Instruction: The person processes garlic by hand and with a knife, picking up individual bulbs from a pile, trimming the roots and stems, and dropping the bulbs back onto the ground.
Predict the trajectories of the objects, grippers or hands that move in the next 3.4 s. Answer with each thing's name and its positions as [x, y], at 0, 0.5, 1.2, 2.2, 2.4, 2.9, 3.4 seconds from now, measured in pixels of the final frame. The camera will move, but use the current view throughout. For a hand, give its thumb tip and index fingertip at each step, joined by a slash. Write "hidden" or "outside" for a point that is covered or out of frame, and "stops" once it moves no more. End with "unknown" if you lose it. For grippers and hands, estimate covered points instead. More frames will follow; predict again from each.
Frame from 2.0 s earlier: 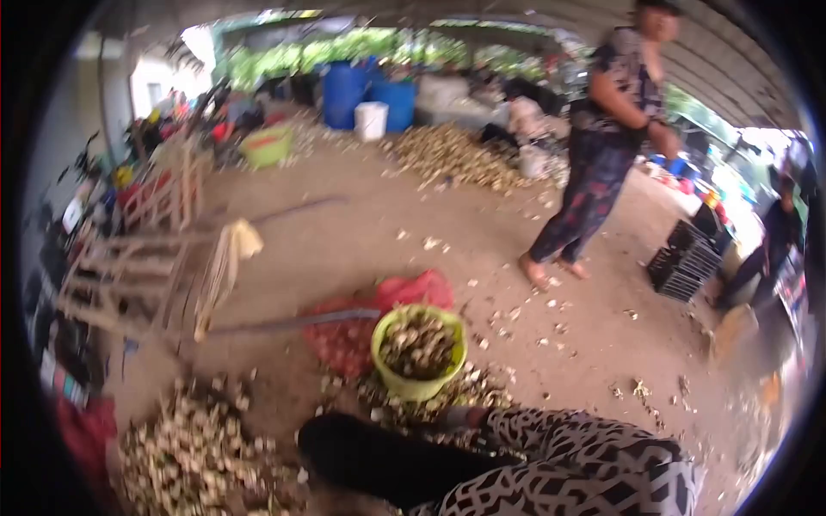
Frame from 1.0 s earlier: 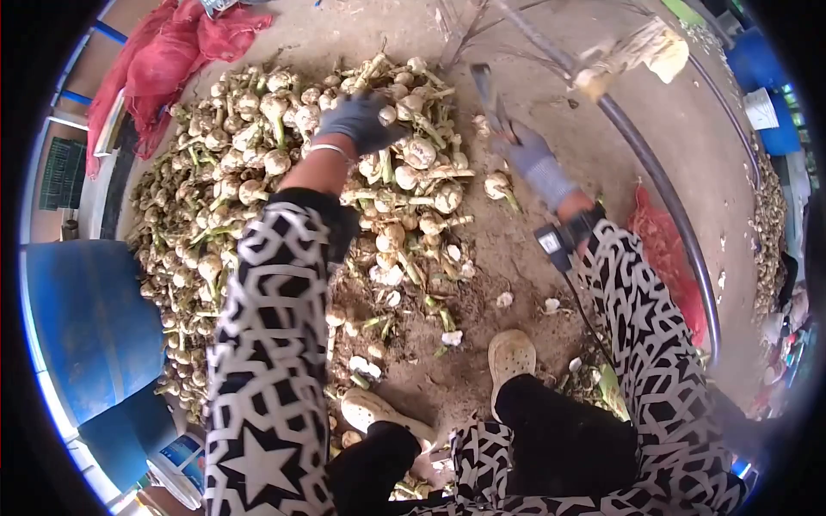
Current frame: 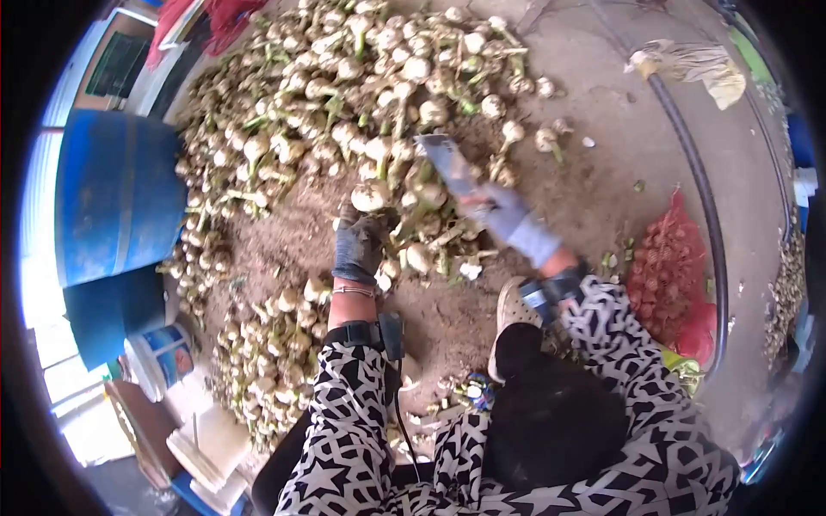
wide-bladed knife: [448, 165] [455, 273] [520, 222] [496, 230] [436, 243] [462, 258] [488, 241]
garlic bulb: [369, 197] [451, 247] [500, 279] hidden hidden hidden hidden
garlic bulb: hidden hidden hidden [362, 218] [367, 241] [443, 270] [460, 286]
left hand: [380, 220]/[375, 192] [460, 282]/[453, 249] [515, 310]/[503, 252] [376, 223]/[350, 213] [384, 249]/[365, 223] [458, 290]/[437, 259] [484, 293]/[465, 263]
right hand: [461, 210]/[458, 204] [505, 269]/[499, 245] [524, 267]/[516, 258] [505, 248]/[519, 250] [467, 249]/[470, 245] [492, 252]/[483, 237] [490, 277]/[483, 268]

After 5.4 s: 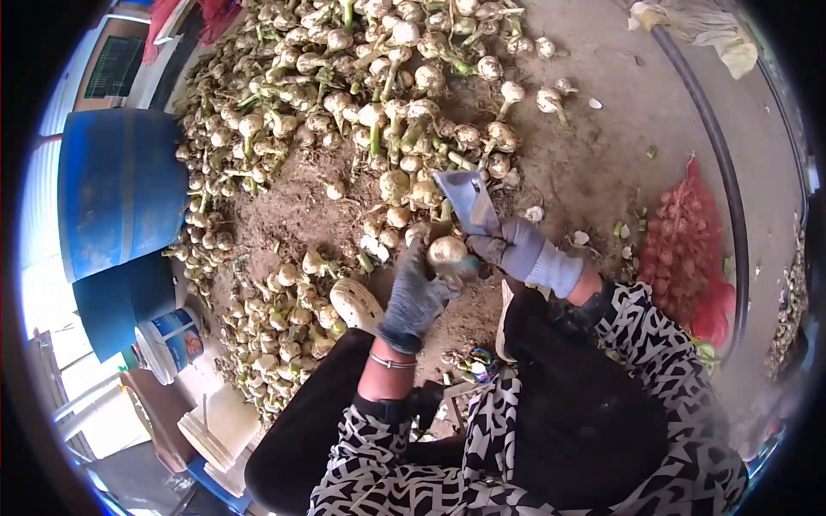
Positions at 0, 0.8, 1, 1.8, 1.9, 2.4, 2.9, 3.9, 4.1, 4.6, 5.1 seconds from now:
wide-bladed knife: [467, 201] [469, 214] [431, 224] [452, 200] [454, 226] [436, 262] [503, 183] [450, 202] [468, 199] [490, 183] [473, 234]
garlic bulb: hidden hidden hidden hidden hidden hidden [415, 238] [428, 256] [430, 242] [449, 249] [442, 236]
left hand: [468, 274]/[453, 226] [375, 237]/[370, 217] [375, 252]/[370, 236] [448, 247]/[418, 207] [441, 255]/[411, 208] [431, 255]/[426, 233] [332, 309]/[299, 297] [442, 261]/[425, 237] [447, 244]/[431, 219] [450, 239]/[454, 231] [446, 261]/[437, 233]
right hand: [478, 245]/[472, 242] [479, 227]/[489, 228] [445, 239]/[449, 239] [457, 241]/[444, 219] [475, 231]/[458, 213] [480, 247]/[462, 223] [509, 198]/[512, 189] [459, 237]/[454, 222] [476, 218]/[468, 191] [487, 235]/[479, 194] [482, 244]/[476, 229]

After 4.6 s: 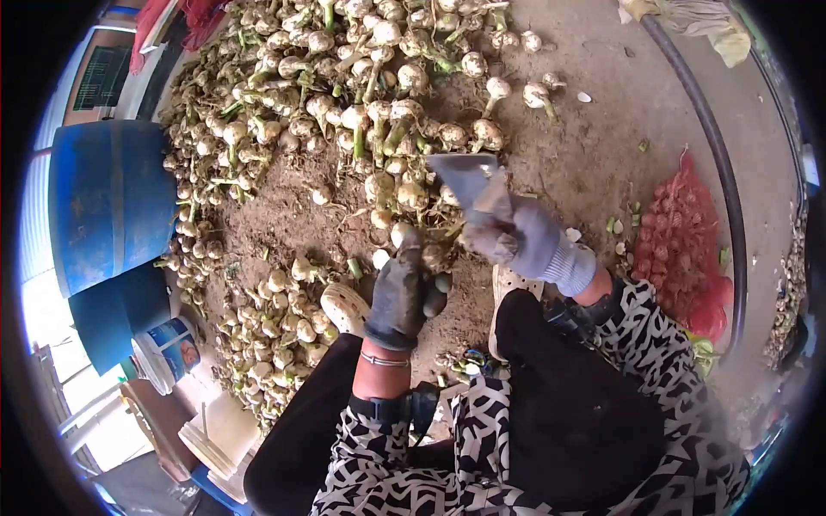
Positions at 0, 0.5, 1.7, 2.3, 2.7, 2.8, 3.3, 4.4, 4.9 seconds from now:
wide-bladed knife: [472, 186] [456, 239] [466, 230] [434, 259] [463, 198] [459, 219] [501, 182] [418, 262] [468, 186]
garlic bulb: hidden hidden [405, 232] [420, 247] [436, 258] [422, 267] hidden hidden hidden
garlic bulb: hidden hidden hidden hidden hidden hidden hidden [402, 242] [443, 248]
left hand: [431, 246]/[438, 237] [428, 270]/[419, 240] [415, 231]/[401, 219] [442, 270]/[417, 240] [462, 275]/[428, 231] [444, 266]/[427, 243] [321, 299]/[314, 294] [410, 257]/[390, 231] [444, 262]/[435, 221]
right hand: [471, 241]/[461, 197] [466, 250]/[460, 235] [480, 230]/[480, 223] [463, 244]/[459, 230] [463, 247]/[458, 235] [460, 255]/[453, 241] [505, 214]/[519, 220] [466, 239]/[450, 220] [461, 240]/[456, 241]

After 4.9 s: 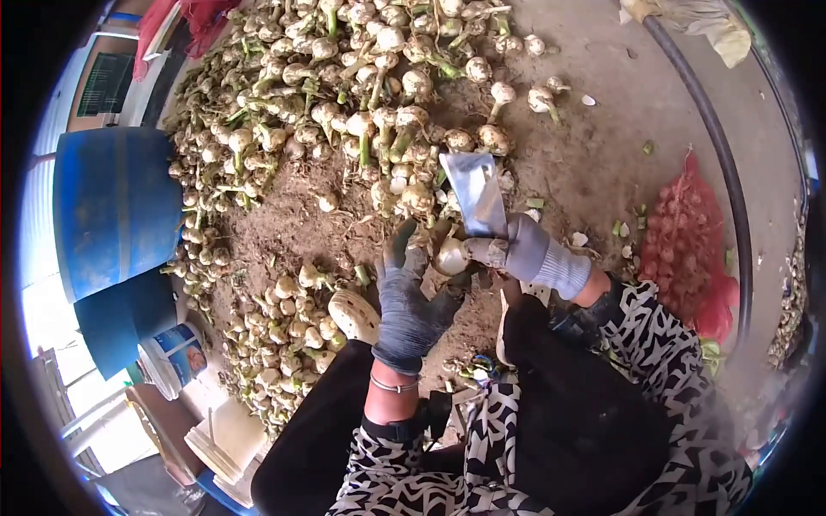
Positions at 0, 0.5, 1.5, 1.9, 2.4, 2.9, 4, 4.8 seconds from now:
wide-bladed knife: [475, 193] [526, 193] [528, 227] [504, 192] [451, 294] [508, 202] [453, 274] [499, 234]
garlic bulb: [417, 197] [417, 197] [450, 277] [450, 261] [433, 262] [330, 317] hidden hidden
garlic bulb: hidden hidden hidden hidden hidden [412, 265] [438, 266] [436, 302]
left hand: [452, 270]/[443, 230] [333, 320]/[329, 306] [467, 284]/[460, 259] [478, 269]/[450, 225] [460, 290]/[433, 249] [341, 325]/[332, 319] [460, 291]/[434, 255] [426, 309]/[429, 281]
right hand: [469, 248]/[463, 248] [518, 221]/[524, 219] [526, 251]/[532, 246] [488, 234]/[478, 233] [492, 267]/[481, 251] [512, 221]/[515, 215] [486, 263]/[476, 248] [512, 256]/[510, 244]

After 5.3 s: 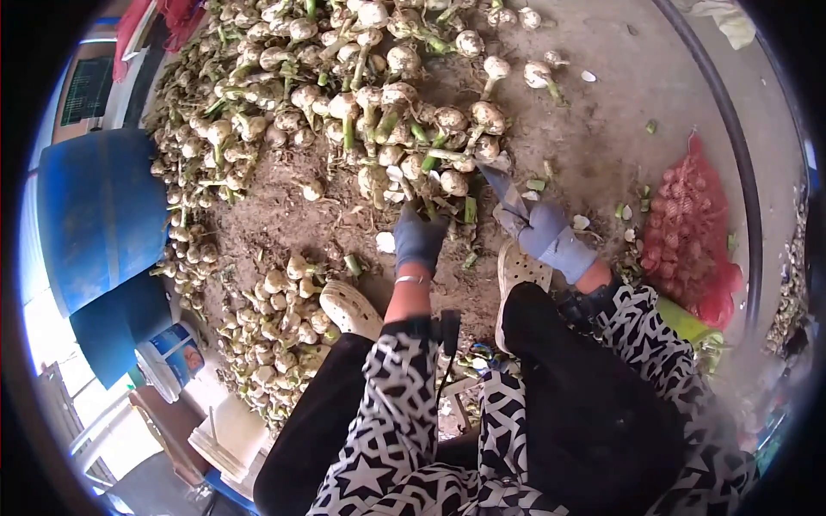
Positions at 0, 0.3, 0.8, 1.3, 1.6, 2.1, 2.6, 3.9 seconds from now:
wide-bladed knife: [502, 191] [497, 209] [448, 256] [476, 221] [492, 200] [499, 207] [454, 213] [502, 201]
garlic bulb: hidden [431, 206] [444, 234] [482, 297] [477, 264] [312, 321] hidden hidden
garlic bulb: [373, 181] [373, 181] [373, 181] [373, 181] [373, 181] [373, 181] [394, 195] [351, 308]
left hand: [439, 216]/[410, 206] [435, 249]/[433, 234] [462, 277]/[431, 226] [485, 290]/[474, 256] [493, 281]/[470, 230] [326, 310]/[323, 317] [403, 205]/[397, 183] [365, 317]/[357, 297]
right hand: [501, 217]/[509, 209] [498, 217]/[503, 211] [497, 250]/[488, 232] [502, 233]/[504, 220] [499, 245]/[486, 240] [501, 231]/[518, 236] [480, 228]/[485, 221] [508, 231]/[515, 225]

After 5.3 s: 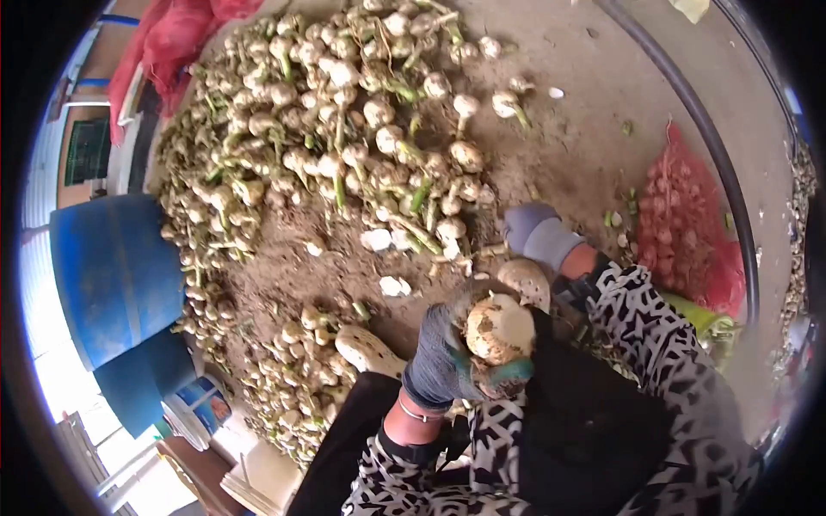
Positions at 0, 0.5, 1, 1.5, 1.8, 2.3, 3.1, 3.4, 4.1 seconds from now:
wide-bladed knife: hidden [477, 276] [472, 259] [476, 220] [478, 242] [434, 274] [488, 239] [475, 237] [457, 219]
garlic bulb: [499, 329] [445, 283] [434, 340] hidden hidden hidden hidden hidden hidden
garlic bulb: hidden hidden hidden [384, 210] [395, 224] [416, 261] [324, 366] hidden hidden
left hand: [520, 360]/[497, 293] [478, 309]/[444, 254] [454, 349]/[446, 315] [395, 224]/[375, 224] [410, 233]/[392, 209] [436, 279]/[407, 254] [327, 374]/[319, 354] [358, 272]/[339, 261] [363, 222]/[334, 215]
right hand: [510, 232]/[506, 224] [497, 283]/[485, 273] [492, 269]/[495, 262] [476, 244]/[485, 233] [481, 244]/[480, 233] [465, 255]/[459, 247] [494, 263]/[510, 263] [480, 260]/[496, 258] [457, 253]/[456, 241]

